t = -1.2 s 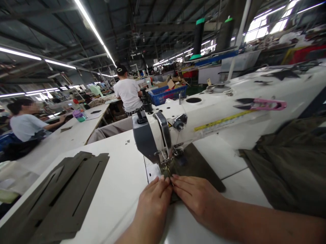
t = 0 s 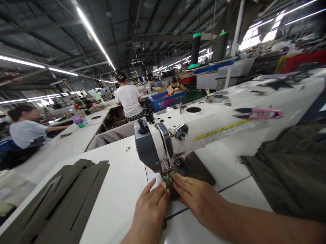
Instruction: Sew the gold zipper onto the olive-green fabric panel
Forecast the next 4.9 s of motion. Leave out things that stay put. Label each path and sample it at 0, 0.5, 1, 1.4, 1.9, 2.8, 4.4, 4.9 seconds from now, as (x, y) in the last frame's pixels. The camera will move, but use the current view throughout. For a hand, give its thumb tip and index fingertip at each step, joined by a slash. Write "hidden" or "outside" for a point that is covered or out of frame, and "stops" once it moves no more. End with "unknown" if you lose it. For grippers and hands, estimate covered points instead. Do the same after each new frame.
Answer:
left hand: (167, 199)/(172, 194) (165, 186)/(169, 185) stops
right hand: (181, 192)/(172, 185) (175, 186)/(168, 180) (176, 181)/(170, 179) (175, 177)/(167, 178) (175, 177)/(168, 181) (173, 180)/(169, 181) unknown

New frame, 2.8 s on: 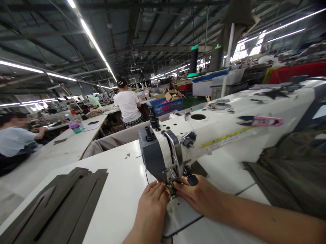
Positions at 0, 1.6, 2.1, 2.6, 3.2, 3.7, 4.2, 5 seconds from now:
olive-green fabric panel with gold zipper: (187, 175) hidden hidden (213, 206) (209, 202) (209, 202) (208, 201) (205, 197)

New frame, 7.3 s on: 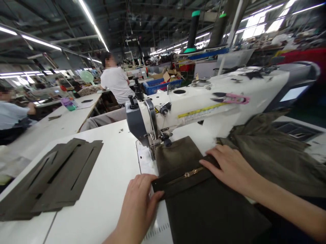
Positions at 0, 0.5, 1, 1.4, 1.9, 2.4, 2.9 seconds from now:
olive-green fabric panel with gold zipper: (194, 190) (158, 209) (160, 212) (161, 214) (161, 216) (161, 218) (157, 218)
pink thread snips: (232, 99) (232, 99) (228, 104) (210, 188) (197, 194) (193, 191) (189, 192)
left hand: (159, 191)/(158, 183) (135, 207)/(130, 182) (171, 190)/(172, 194) (176, 195)/(178, 191) (178, 188)/(178, 196) stops
right hand: (201, 160)/(206, 156) (215, 162)/(213, 157) (225, 112)/(227, 104) (211, 190)/(200, 181) (196, 194)/(195, 193) (189, 196)/(189, 192) (185, 197)/(185, 192)

